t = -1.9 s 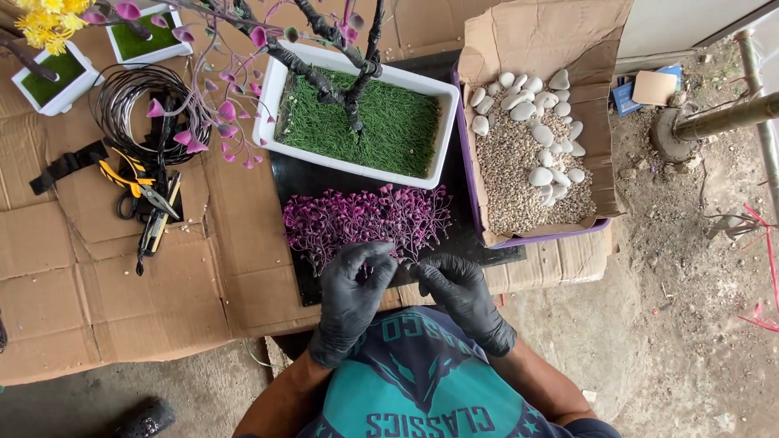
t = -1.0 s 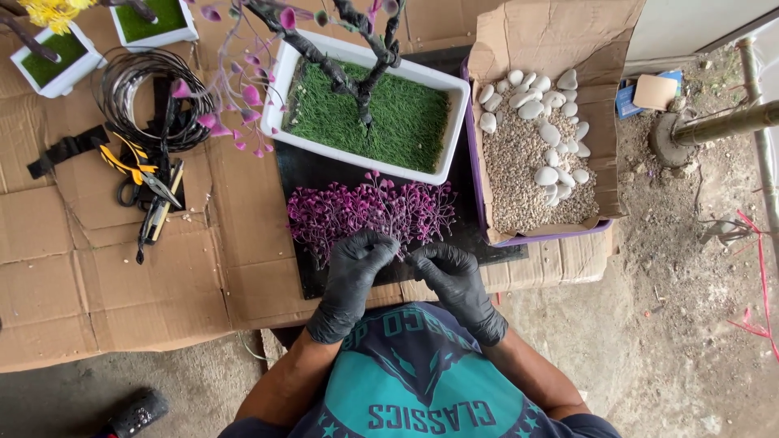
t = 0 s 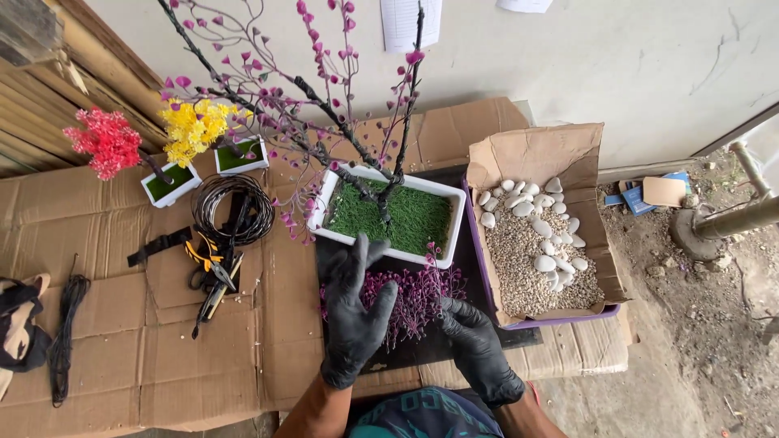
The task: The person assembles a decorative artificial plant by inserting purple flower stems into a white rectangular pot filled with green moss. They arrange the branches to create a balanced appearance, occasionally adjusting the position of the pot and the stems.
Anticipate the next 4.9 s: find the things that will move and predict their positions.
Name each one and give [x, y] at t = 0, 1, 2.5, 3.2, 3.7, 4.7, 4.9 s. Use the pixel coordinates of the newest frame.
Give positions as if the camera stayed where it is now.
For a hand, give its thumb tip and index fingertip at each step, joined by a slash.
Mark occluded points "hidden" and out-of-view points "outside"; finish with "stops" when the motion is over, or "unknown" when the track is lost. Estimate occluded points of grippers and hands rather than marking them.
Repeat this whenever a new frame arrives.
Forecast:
purple flower sprig: [433, 275] [460, 248] [392, 119] [395, 123] [392, 121] stops
left hand: [391, 283]/[357, 236] [401, 181]/[387, 176] [397, 192]/[385, 189] stops
right hand: [442, 320]/[439, 304] [445, 291]/[443, 287] [384, 157]/[388, 163] [383, 165]/[387, 164] [379, 169]/[385, 168] stops

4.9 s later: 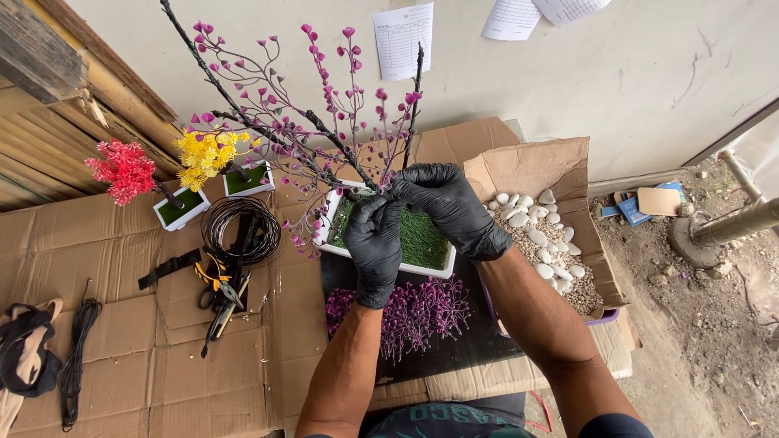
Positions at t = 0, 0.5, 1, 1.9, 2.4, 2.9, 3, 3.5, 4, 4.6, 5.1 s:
purple flower sprig: [392, 136] [397, 135] [399, 136] [394, 133] [394, 131] [387, 171] [388, 172] hidden hidden hidden [389, 132]
purple flower sprig: hidden hidden hidden hidden hidden hidden hidden hidden hidden [463, 302] [486, 285]
left hand: [401, 204]/[389, 202] [399, 204]/[388, 202] [397, 205]/[388, 204] [398, 204]/[386, 202] [397, 201]/[388, 198] [400, 207]/[391, 198] [401, 203]/[393, 197] [401, 199]/[396, 193] [403, 200]/[392, 193] [402, 198]/[394, 194] [432, 296]/[427, 284]
right hand: [384, 186]/[386, 181] [379, 184]/[384, 181] [383, 185]/[387, 183] [383, 182]/[384, 182] [389, 181]/[391, 182] [458, 288]/[452, 280] [455, 314]/[451, 302] [431, 343]/[447, 340] [434, 338]/[448, 336] [465, 331]/[464, 338] [489, 329]/[482, 337]

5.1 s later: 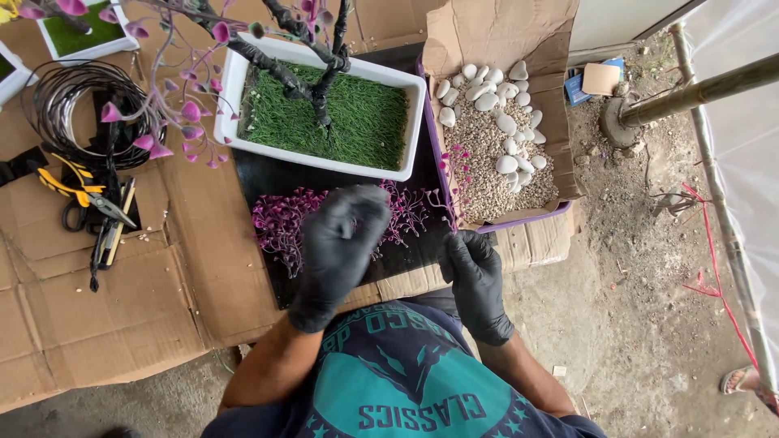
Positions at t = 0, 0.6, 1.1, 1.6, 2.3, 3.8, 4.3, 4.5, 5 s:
purple flower sprig: [453, 185] [341, 182] [357, 205] [393, 170] [255, 150] [324, 154] [340, 158] [339, 156] [346, 158]
left hand: [394, 208]/[387, 193] [394, 208]/[381, 205] [405, 227]/[398, 211] [403, 232]/[386, 193] [349, 136]/[324, 129] [324, 84]/[294, 84] [326, 90]/[302, 78] [324, 94]/[306, 81] [304, 114]/[304, 96]
right hand: [453, 235]/[445, 244] [415, 220]/[411, 219] [385, 234]/[390, 231] [391, 221]/[392, 213] [362, 129]/[355, 118] [355, 43]/[359, 31] [360, 48]/[363, 39] [363, 53]/[365, 44] [358, 68]/[360, 53]

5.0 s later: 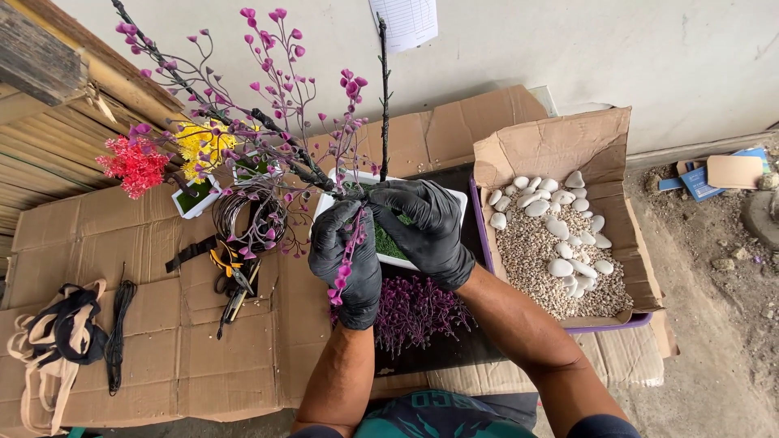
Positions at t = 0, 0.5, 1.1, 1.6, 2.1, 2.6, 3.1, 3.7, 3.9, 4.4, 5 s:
white rectangular pot with artificial tree: [382, 226] [382, 226] [382, 226] [382, 226] [382, 226] [366, 218] [348, 219] [354, 213] [365, 212] [357, 215] [371, 216]
purple flower sprig: [347, 258] [313, 238] [347, 262] stops
left hand: [344, 225]/[348, 213] [368, 216]/[334, 211] [387, 214]/[346, 208] [362, 273]/[346, 266] [345, 274]/[330, 261] [320, 240]/[303, 228] [324, 237]/[313, 229] [326, 235]/[314, 224] stops
right hand: [371, 200]/[369, 192] [372, 205]/[363, 198] [371, 202]/[367, 196] [389, 216]/[396, 200] [413, 259]/[418, 252] [412, 263]/[413, 258] [355, 212]/[361, 195] [371, 194]/[377, 180] [410, 201]/[416, 191] [377, 197]/[383, 186] [414, 211]/[425, 193]

